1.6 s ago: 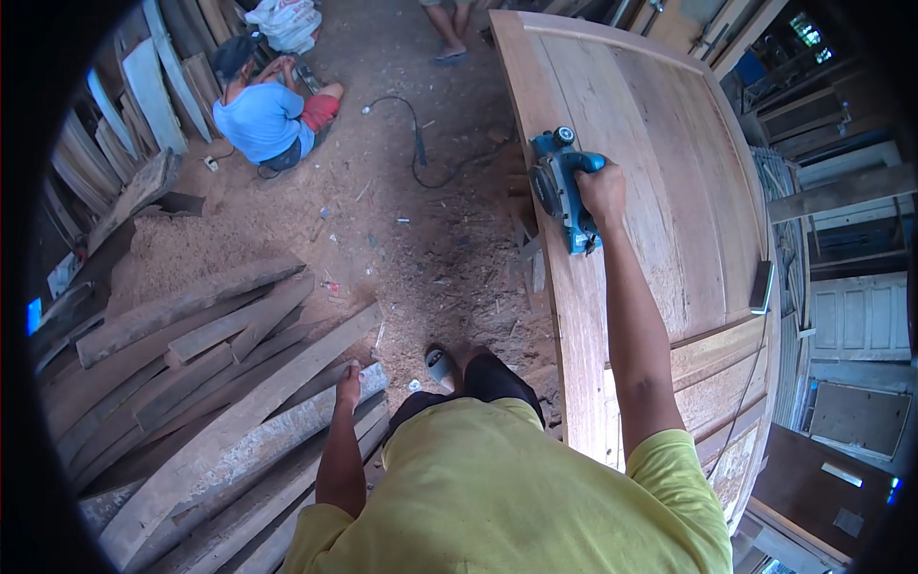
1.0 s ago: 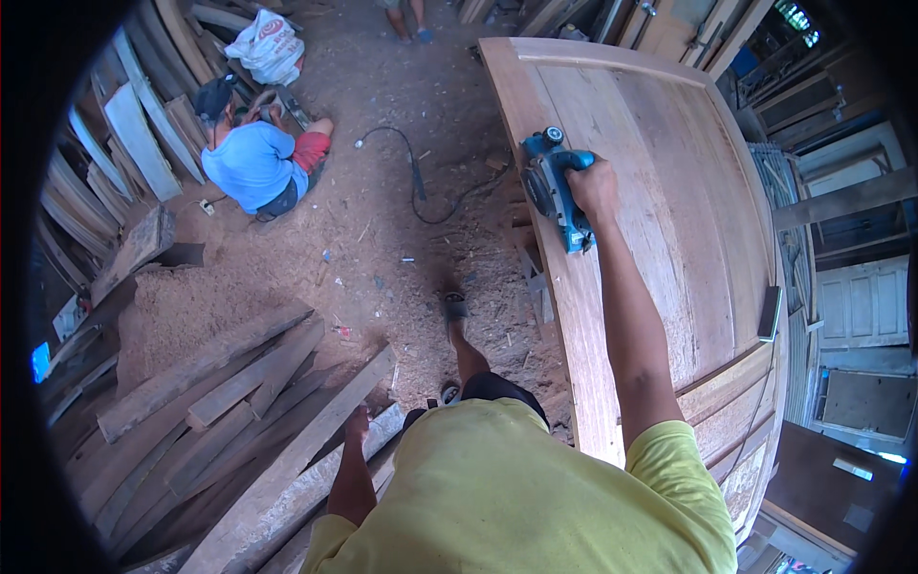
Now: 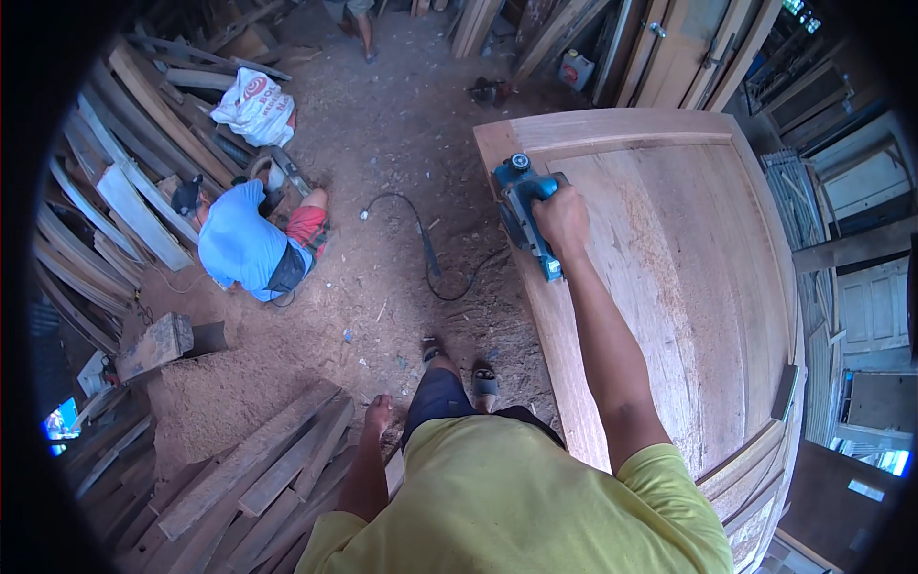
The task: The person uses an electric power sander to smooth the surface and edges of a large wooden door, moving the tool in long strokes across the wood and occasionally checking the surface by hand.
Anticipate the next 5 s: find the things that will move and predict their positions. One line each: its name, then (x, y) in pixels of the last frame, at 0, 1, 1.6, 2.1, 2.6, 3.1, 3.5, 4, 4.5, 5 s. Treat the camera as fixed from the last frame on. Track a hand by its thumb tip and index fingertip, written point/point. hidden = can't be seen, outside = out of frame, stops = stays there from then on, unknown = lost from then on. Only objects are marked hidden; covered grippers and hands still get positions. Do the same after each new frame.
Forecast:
teal electric hand planer: (526, 212) (482, 106) (684, 354) outside outside outside outside outside outside outside
black power cord: (759, 487) (759, 487) (759, 487) (646, 383) (652, 491) outside outside outside outside outside
left hand: (385, 390)/(390, 398) (370, 300)/(374, 311) (483, 290)/(481, 304) (589, 506)/(586, 507) outside outside outside outside outside outside
right hand: (540, 201)/(549, 181) (490, 92)/(507, 86) (717, 394)/(698, 383) outside outside outside outside outside outside outside

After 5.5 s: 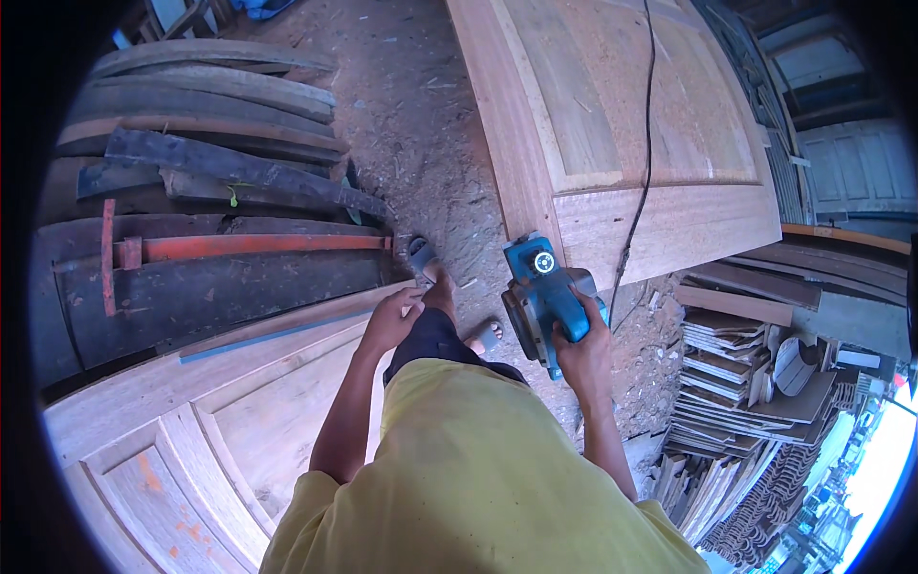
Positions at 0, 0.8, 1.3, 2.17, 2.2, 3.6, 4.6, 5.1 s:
teal electric hand planer: (548, 301) (522, 219) (507, 160) (494, 71) (494, 68) outside outside outside
left hand: (421, 307)/(421, 292) (416, 287)/(415, 274) (491, 281)/(494, 272) (542, 281)/(524, 274) (542, 282)/(525, 275) (347, 236)/(343, 248) (320, 145)/(315, 155) (321, 106)/(317, 116)
right hand: (559, 327)/(572, 290) (533, 224)/(548, 196) (517, 152)/(529, 132) (494, 46)/(511, 44) (493, 43)/(511, 41) outside outside outside

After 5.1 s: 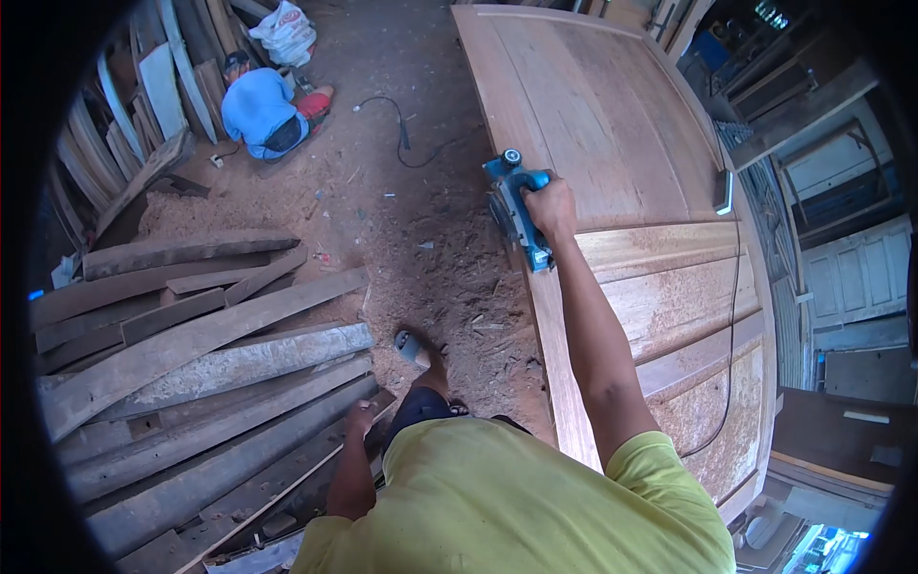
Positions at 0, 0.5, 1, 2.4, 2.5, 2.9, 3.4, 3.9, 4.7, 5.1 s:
teal electric hand planer: (518, 208) (501, 146) (489, 105) (463, 31) (462, 27) (459, 15) (461, 10) (460, 5) outside outside
left hand: (376, 402)/(370, 405) (358, 385)/(354, 390) (339, 320)/(335, 325) (332, 207)/(323, 215) (329, 210)/(320, 219) (325, 180)/(319, 190) (329, 118)/(325, 124) (338, 86)/(334, 90) (401, 37)/(401, 40) (409, 32)/(409, 35)
right hand: (526, 189)/(538, 177) (508, 127)/(521, 121) (496, 87)/(507, 83) (468, 20)/(478, 19) (467, 17)/(477, 16) (464, 6)/(473, 6) (462, 3)/(476, 8) (457, 5)/(469, 7) outside outside

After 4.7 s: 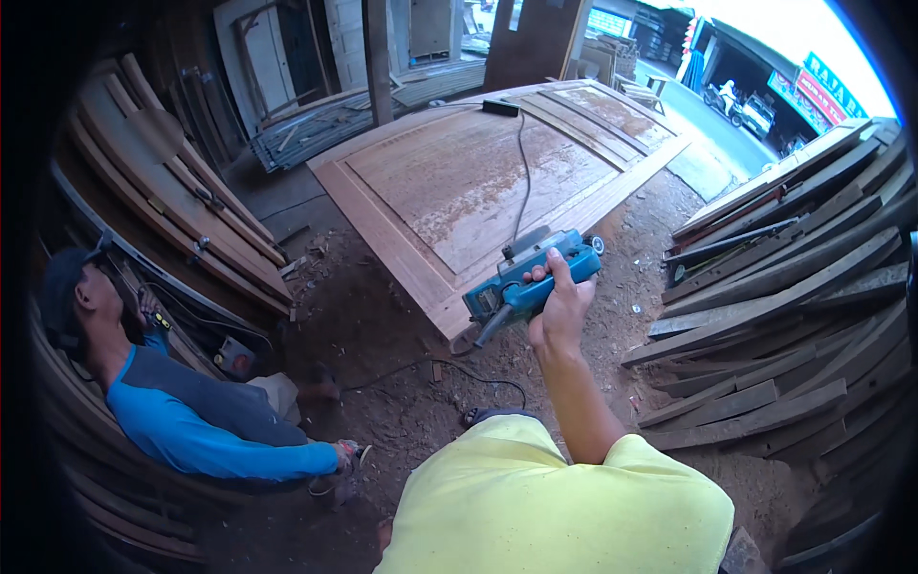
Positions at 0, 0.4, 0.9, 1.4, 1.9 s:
teal electric hand planer: (532, 281) (625, 359) (548, 288) (426, 205) (394, 201)
left hand: (396, 496)/(395, 498) (378, 493)/(377, 494) (353, 418)/(357, 418) (308, 366)/(313, 369) (277, 313)/(280, 317)
right hand: (553, 252)/(565, 254) (653, 317)/(654, 327) (585, 248)/(581, 255) (455, 169)/(452, 177) (415, 170)/(415, 179)

